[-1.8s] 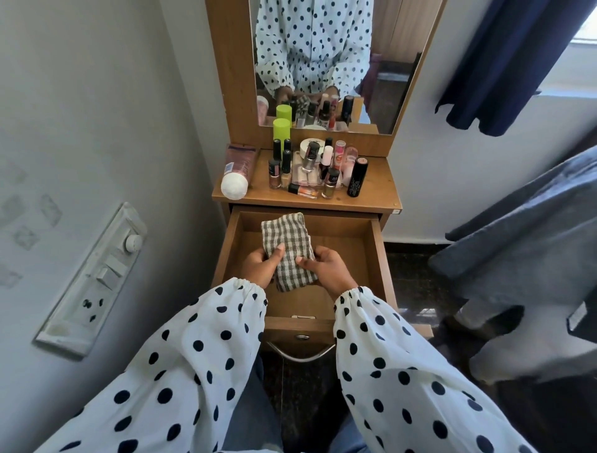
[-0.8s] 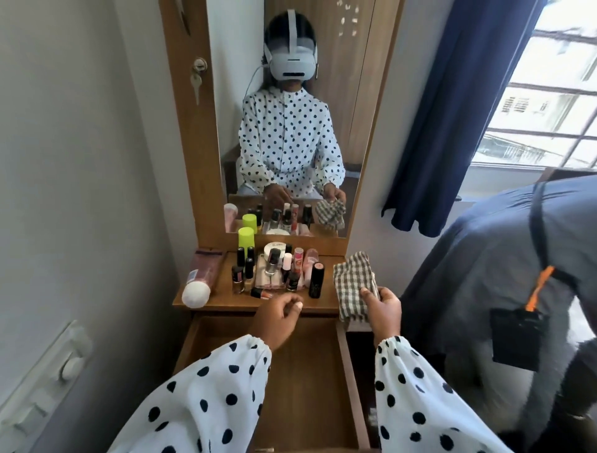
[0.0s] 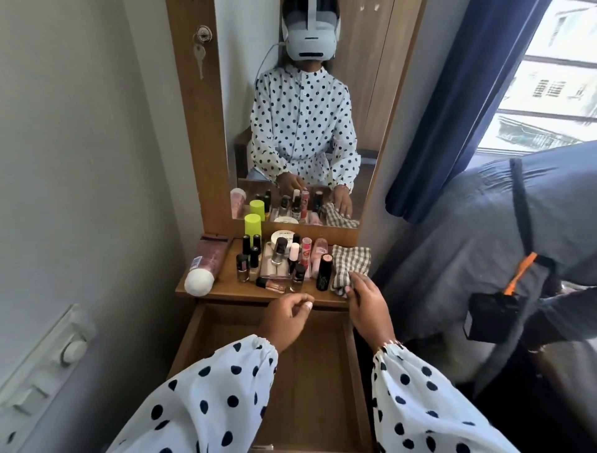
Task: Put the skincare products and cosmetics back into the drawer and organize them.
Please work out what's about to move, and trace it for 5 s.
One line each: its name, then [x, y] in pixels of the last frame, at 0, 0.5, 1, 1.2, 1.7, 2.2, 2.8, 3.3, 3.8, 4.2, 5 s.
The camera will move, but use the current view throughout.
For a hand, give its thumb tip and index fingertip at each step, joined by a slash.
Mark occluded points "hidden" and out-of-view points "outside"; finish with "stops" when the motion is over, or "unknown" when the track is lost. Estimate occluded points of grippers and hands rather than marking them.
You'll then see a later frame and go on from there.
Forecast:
pink Vaseline lotion tube: [206, 264] [206, 264] [206, 264] [206, 264] [206, 264] [203, 261] [191, 307] [251, 360] [265, 371] [259, 352] [245, 417]
left hand: [308, 301]/[312, 295] [296, 300]/[301, 296] [297, 299]/[301, 295] [287, 301]/[293, 296] [203, 330]/[211, 327] [190, 334]/[203, 337] [165, 327]/[175, 323] [218, 356]/[208, 323] [252, 376]/[247, 345] [250, 355]/[240, 343] [228, 392]/[234, 381]
right hand: [350, 289]/[349, 274] [354, 284]/[346, 262] [350, 287]/[346, 264] [350, 278]/[350, 260] [239, 299]/[234, 283] [186, 296]/[189, 266] [226, 308]/[224, 303] [275, 361]/[299, 354] [269, 363]/[286, 355] [256, 384]/[259, 366] [257, 406]/[255, 391]

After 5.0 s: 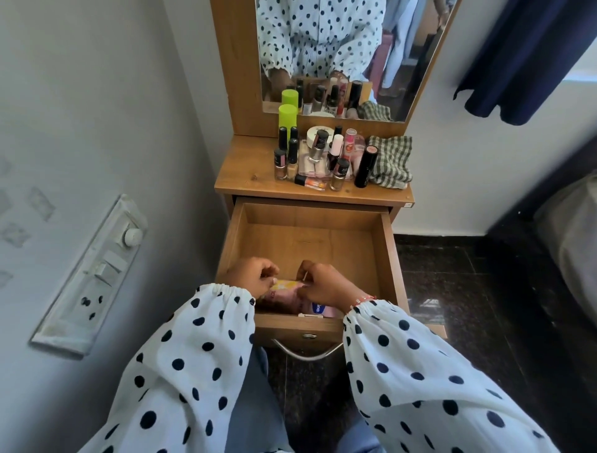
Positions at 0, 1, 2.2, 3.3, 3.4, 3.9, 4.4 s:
lime green bottle: [287, 119] [287, 119] [287, 121] [263, 89] [255, 100] [254, 117] [245, 115]
left hand: [273, 278]/[277, 270] [270, 270]/[278, 266] [266, 131]/[273, 128] [273, 94]/[262, 87] [267, 102]/[256, 102] [265, 115]/[255, 113] [254, 110]/[246, 110]
right hand: [300, 289]/[297, 278] [303, 282]/[299, 272] [291, 110]/[286, 99] [262, 56]/[268, 62] [283, 51]/[296, 73] unknown

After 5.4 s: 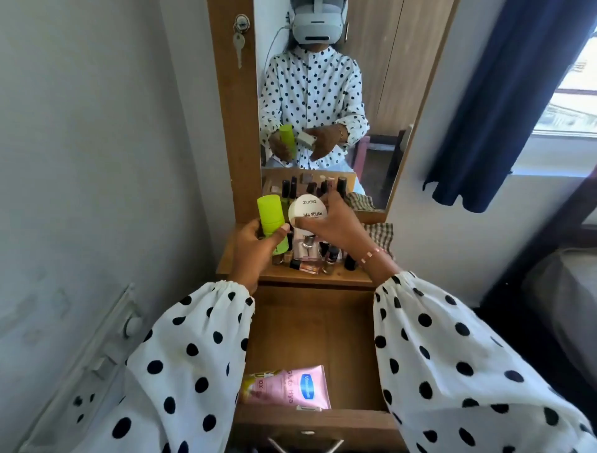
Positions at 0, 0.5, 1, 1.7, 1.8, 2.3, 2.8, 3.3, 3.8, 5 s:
lime green bottle: [272, 222] [285, 313] [294, 340] [296, 342] [296, 343] [307, 346] [350, 365] [379, 395] [381, 400] [381, 400]
round white nail polish remover tub: [307, 212] [328, 315] [344, 356] [346, 363] [346, 365] [346, 370] [346, 370] [346, 370] [346, 370] [312, 342]
left hand: [286, 223]/[281, 218] [298, 313]/[290, 310] [308, 344]/[300, 340] [309, 346]/[298, 339] [309, 346]/[298, 338] [320, 359]/[308, 342] [323, 365]/[321, 348] [313, 353]/[317, 349] [310, 350]/[316, 346] [293, 332]/[295, 324]
right hand: [292, 221]/[315, 202] [314, 319]/[320, 299] [345, 355]/[353, 340] [353, 363]/[360, 351] [354, 364]/[362, 354] [330, 333]/[340, 321] [345, 354]/[354, 339] [380, 393]/[375, 371] [350, 356]/[355, 344] [323, 338]/[323, 327]

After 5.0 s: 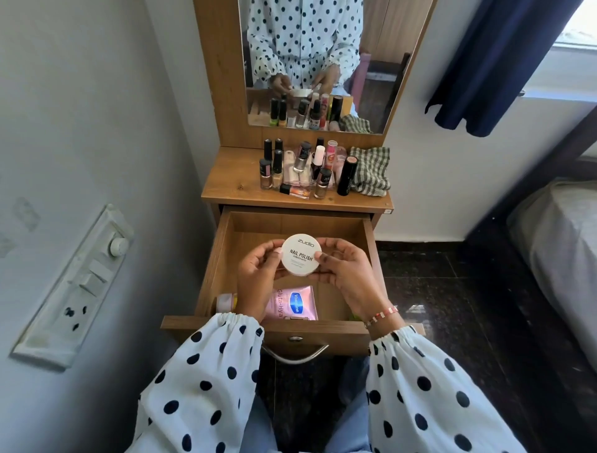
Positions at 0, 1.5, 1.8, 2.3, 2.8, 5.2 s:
round white nail polish remover tub: [301, 255] [242, 277] stops
beige nail polish with black cap: [277, 168] [277, 168] [277, 168] [277, 168] [278, 169] [234, 175]
left hand: [282, 249]/[284, 241] [221, 253]/[229, 247] [251, 208]/[259, 203] [263, 171]/[267, 165] [257, 164]/[253, 158] [238, 173]/[229, 164]
right hand: [312, 254]/[312, 244] [264, 253]/[262, 251] [296, 192]/[292, 189] [322, 133]/[317, 136] [283, 158]/[276, 147] unknown

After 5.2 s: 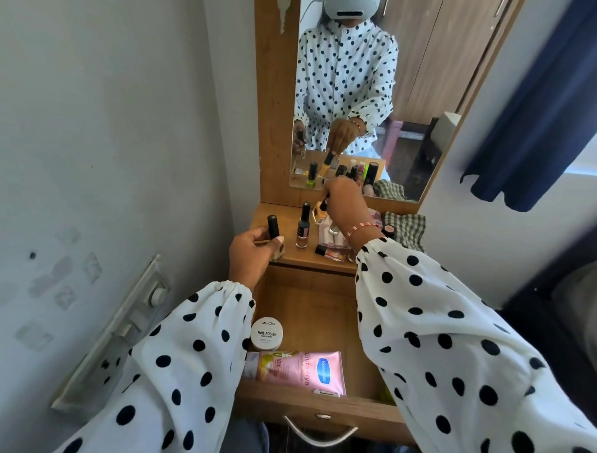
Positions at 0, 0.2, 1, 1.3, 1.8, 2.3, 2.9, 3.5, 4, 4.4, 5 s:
beige nail polish with black cap: [275, 236] [279, 240] [267, 282] [265, 279] [265, 279] [265, 276] stops
orange nail polish with black cap: hidden [332, 208] [287, 292] [278, 289] [274, 283] [273, 283] [274, 282] stops
left hand: [280, 236]/[272, 226] [285, 239]/[274, 227] [272, 284]/[267, 276] [267, 285]/[262, 275] [264, 281]/[265, 270] [265, 274]/[266, 267] [265, 275]/[266, 266] [261, 281]/[262, 264] [285, 229]/[287, 222] [293, 230]/[293, 217] [307, 234]/[303, 223]

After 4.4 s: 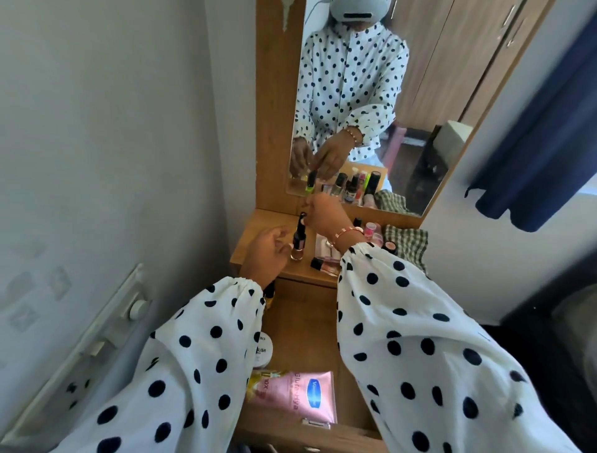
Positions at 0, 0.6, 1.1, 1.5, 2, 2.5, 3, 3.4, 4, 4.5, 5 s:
green nail polish with black cap: [301, 223] [304, 217] [293, 260] [283, 310] [277, 301] [276, 295] stops
brownish pink nail polish with wide black cap: [298, 247] [296, 245] [268, 286] [253, 300] [253, 301] [258, 305] [287, 254] [283, 256] [254, 303] [260, 307] [260, 306]
silver nail polish with wide black cap: [336, 233] [336, 233] [336, 233] [336, 233] [336, 233] [336, 233] [332, 233] [329, 233] [277, 310] [271, 310] [271, 307]
left hand: [287, 241]/[287, 227] [301, 245]/[297, 234] [272, 286]/[270, 275] [258, 305]/[253, 290] [256, 305]/[249, 288] [265, 309]/[258, 294] [294, 255]/[288, 244] [288, 256]/[283, 242] [254, 311]/[253, 292] [253, 306]/[255, 297] [251, 298]/[254, 293]
right hand: [309, 216]/[304, 211] [315, 209]/[311, 208] [303, 249]/[297, 237] [290, 302]/[281, 292] [283, 294]/[278, 285] [286, 290]/[277, 284] [338, 222]/[332, 217] [334, 221]/[331, 218] [279, 311]/[279, 296] [269, 316]/[267, 301] [273, 315]/[268, 298]

